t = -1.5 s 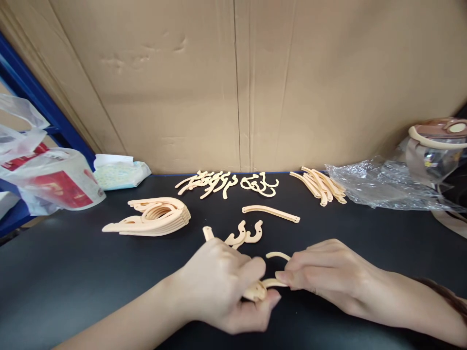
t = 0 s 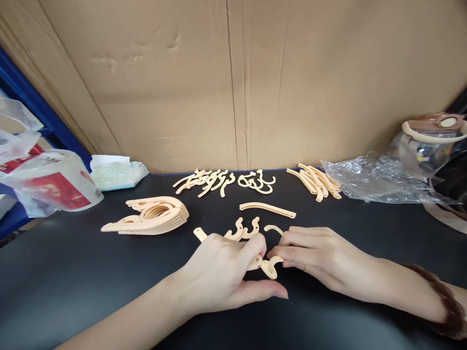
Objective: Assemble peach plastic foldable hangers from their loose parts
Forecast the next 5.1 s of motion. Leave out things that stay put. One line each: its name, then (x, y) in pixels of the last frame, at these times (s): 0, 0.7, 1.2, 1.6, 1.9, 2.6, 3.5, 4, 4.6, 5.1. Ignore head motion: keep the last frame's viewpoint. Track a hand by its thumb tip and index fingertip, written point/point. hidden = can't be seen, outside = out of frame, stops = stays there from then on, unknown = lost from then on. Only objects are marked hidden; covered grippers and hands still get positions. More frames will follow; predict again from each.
peach plastic hanger hook: (278, 232) (279, 237) (283, 237) (278, 234) (277, 208) (237, 177) (239, 178) (243, 179) (260, 193) (275, 210)
long peach plastic hanger arm: (252, 262) (208, 237) (208, 238) (209, 235) (190, 233) (228, 230) (229, 221) (234, 242) (232, 248) (241, 259)
long peach plastic hanger arm: (268, 207) (268, 207) (268, 207) (268, 207) (268, 207) (274, 208) (279, 216) (276, 238) (281, 233) (282, 238)
left hand: (290, 294)/(257, 264) (290, 294)/(260, 281) (287, 302)/(256, 282) (290, 309)/(256, 282) (250, 237)/(249, 248) (237, 206)/(241, 202) (248, 214)/(246, 213) (249, 208)/(253, 217) (256, 213)/(263, 215) (267, 242)/(279, 256)
right hand: (287, 262)/(276, 268) (288, 269)/(280, 276) (289, 270)/(285, 277) (291, 258)/(286, 268) (301, 224)/(280, 215) (298, 202)/(301, 213) (306, 193)/(304, 211) (282, 245)/(275, 238) (287, 234)/(275, 225) (288, 240)/(276, 229)

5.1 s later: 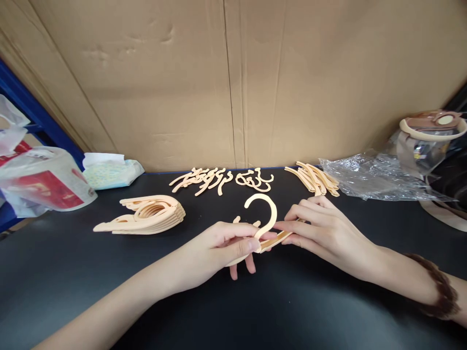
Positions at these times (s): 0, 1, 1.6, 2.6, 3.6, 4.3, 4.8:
peach plastic hanger hook: (273, 208) (262, 204) (267, 213) (277, 220) (271, 168) (303, 169) (306, 192)
long peach plastic hanger arm: (238, 259) (229, 251) (228, 261) (180, 244) (246, 211) (255, 220) (267, 219)
long peach plastic hanger arm: (280, 237) (276, 241) (279, 242) (277, 244) (288, 206) (357, 227) (367, 241)
left hand: (264, 242)/(276, 255) (258, 229)/(266, 234) (262, 243)/(269, 249) (262, 246)/(271, 254) (245, 219)/(252, 209) (249, 228)/(258, 220) (244, 226)/(242, 206)
right hand: (285, 238)/(274, 228) (281, 241)/(276, 238) (284, 240)/(275, 233) (286, 238)/(281, 233) (288, 210)/(293, 216) (292, 236)/(268, 227) (287, 225)/(272, 216)

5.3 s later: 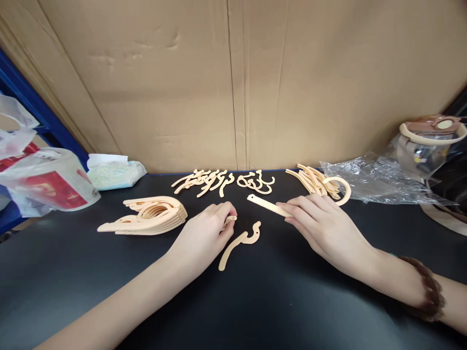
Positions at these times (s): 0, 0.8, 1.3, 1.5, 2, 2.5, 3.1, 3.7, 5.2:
peach plastic hanger hook: (345, 187) (330, 180) (325, 179) (325, 179) (323, 179) (314, 181) (307, 193) (307, 196) (282, 197)
long peach plastic hanger arm: (276, 208) (267, 226) (266, 233) (267, 233) (266, 234) (268, 236) (270, 237) (271, 239) (280, 256)
long peach plastic hanger arm: (368, 242) (366, 239) (360, 234) (359, 232) (359, 233) (363, 240) (376, 249) (382, 251) (348, 219)
notched peach hanger end piece: (231, 219) (228, 226) (237, 231) (237, 231) (235, 236) (175, 251) (175, 251) (174, 250) (235, 249)
left hand: (232, 219)/(234, 221) (256, 230)/(226, 233) (260, 240)/(239, 237) (260, 239)/(242, 237) (261, 242)/(241, 243) (261, 247)/(234, 251) (257, 240)/(253, 227) (257, 249)/(254, 230) (238, 232)/(250, 264)
right hand: (289, 218)/(281, 208) (294, 223)/(272, 219) (296, 228)/(270, 225) (298, 228)/(270, 224) (296, 230)/(272, 228) (290, 234)/(274, 229) (288, 237)/(274, 234) (288, 239)/(277, 239) (288, 247)/(281, 237)

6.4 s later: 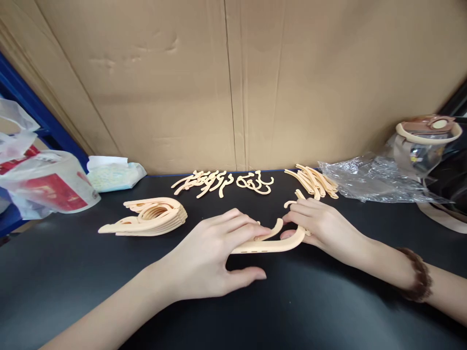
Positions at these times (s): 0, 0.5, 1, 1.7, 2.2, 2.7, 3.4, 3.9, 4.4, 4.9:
peach plastic hanger hook: (290, 203) (298, 222) (302, 210) (276, 213) (269, 209) (274, 201) (257, 204) (238, 178) (240, 179) (248, 199)
long peach plastic hanger arm: (269, 247) (267, 235) (250, 221) (245, 223) (238, 217) (233, 210) (230, 215) (210, 191) (211, 193) (223, 209)
long peach plastic hanger arm: (300, 196) (306, 226) (308, 232) (300, 249) (289, 251) (289, 241) (289, 240) (284, 205) (288, 215) (285, 227)
notched peach hanger end piece: (265, 234) (255, 225) (230, 198) (244, 185) (257, 197) (234, 191) (232, 192) (206, 169) (209, 170) (227, 186)
notched peach hanger end piece: (238, 240) (238, 240) (238, 240) (238, 240) (238, 240) (238, 240) (238, 240) (238, 240) (246, 240) (270, 227)
left hand: (263, 273)/(275, 234) (245, 234)/(259, 236) (226, 207)/(242, 208) (236, 208)/(247, 206) (243, 208)/(234, 186) (240, 203)/(235, 189) (242, 203)/(240, 202) (217, 180)/(220, 177) (221, 182)/(215, 172) (231, 192)/(230, 188)
right hand: (282, 235)/(286, 229) (286, 222)/(280, 210) (287, 220)/(294, 205) (289, 231)/(273, 219) (298, 232)/(265, 225) (296, 225)/(270, 217) (294, 226)/(270, 204) (297, 201)/(289, 191) (278, 251)/(258, 239) (287, 220)/(286, 222)

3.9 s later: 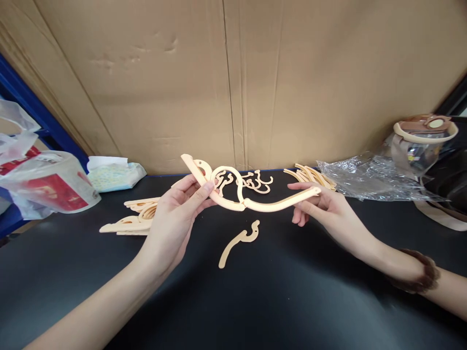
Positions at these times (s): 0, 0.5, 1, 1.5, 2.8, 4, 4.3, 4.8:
peach plastic hanger hook: (237, 177) (239, 179) (248, 197) (249, 212) (227, 225) (223, 214) (225, 213) (228, 216)
long peach plastic hanger arm: (209, 190) (211, 192) (222, 208) (225, 223) hidden (192, 223) stops
long peach plastic hanger arm: (283, 203) (286, 213) (283, 225) (279, 278) (237, 261) (258, 246) (262, 250) (267, 260)
notched peach hanger end piece: (206, 168) (209, 169) (226, 185) (233, 196) hidden (198, 202) (195, 203) (195, 206)
notched peach hanger end piece: (239, 238) (245, 238) (269, 225) (272, 222) (298, 231) (297, 248) (295, 257) (295, 265)
left hand: (217, 179)/(219, 176) (220, 181)/(215, 171) (231, 191)/(229, 187) (237, 203)/(234, 200) (229, 213)/(233, 203) (266, 247)/(258, 253) (268, 253)/(258, 256) (273, 265)/(264, 266)
right hand: (295, 199)/(288, 190) (277, 249)/(257, 237) (285, 218)/(285, 220) (288, 211)/(284, 216) (285, 233)/(275, 223) (282, 240)/(296, 265) (278, 246)/(299, 270) (281, 257)/(306, 281)

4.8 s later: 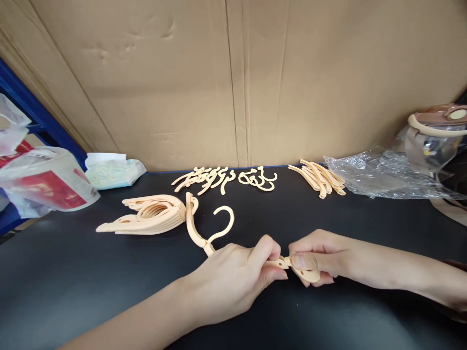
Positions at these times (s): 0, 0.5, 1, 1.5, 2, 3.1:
peach plastic hanger hook: (231, 215) (235, 217) (238, 216) (240, 218) (228, 213) (269, 242)
long peach plastic hanger arm: (191, 225) (189, 225) (195, 227) (205, 230) (200, 226) (254, 263)
long peach plastic hanger arm: (274, 262) (277, 263) (273, 251) (281, 259) (267, 247) (276, 241)
notched peach hanger end piece: (196, 204) (196, 205) (198, 210) (205, 218) (203, 216) (232, 237)
notched peach hanger end piece: (311, 276) (310, 278) (315, 242) (286, 232) (279, 236) (243, 225)
left hand: (280, 269)/(270, 269) (287, 269)/(279, 267) (275, 266)/(282, 254) (278, 267)/(302, 256) (274, 260)/(277, 241) (257, 260)/(274, 220)
right hand: (291, 262)/(318, 288) (291, 264)/(313, 289) (299, 254)/(302, 254) (310, 234)/(294, 244) (300, 240)/(280, 232) (287, 319)/(266, 232)

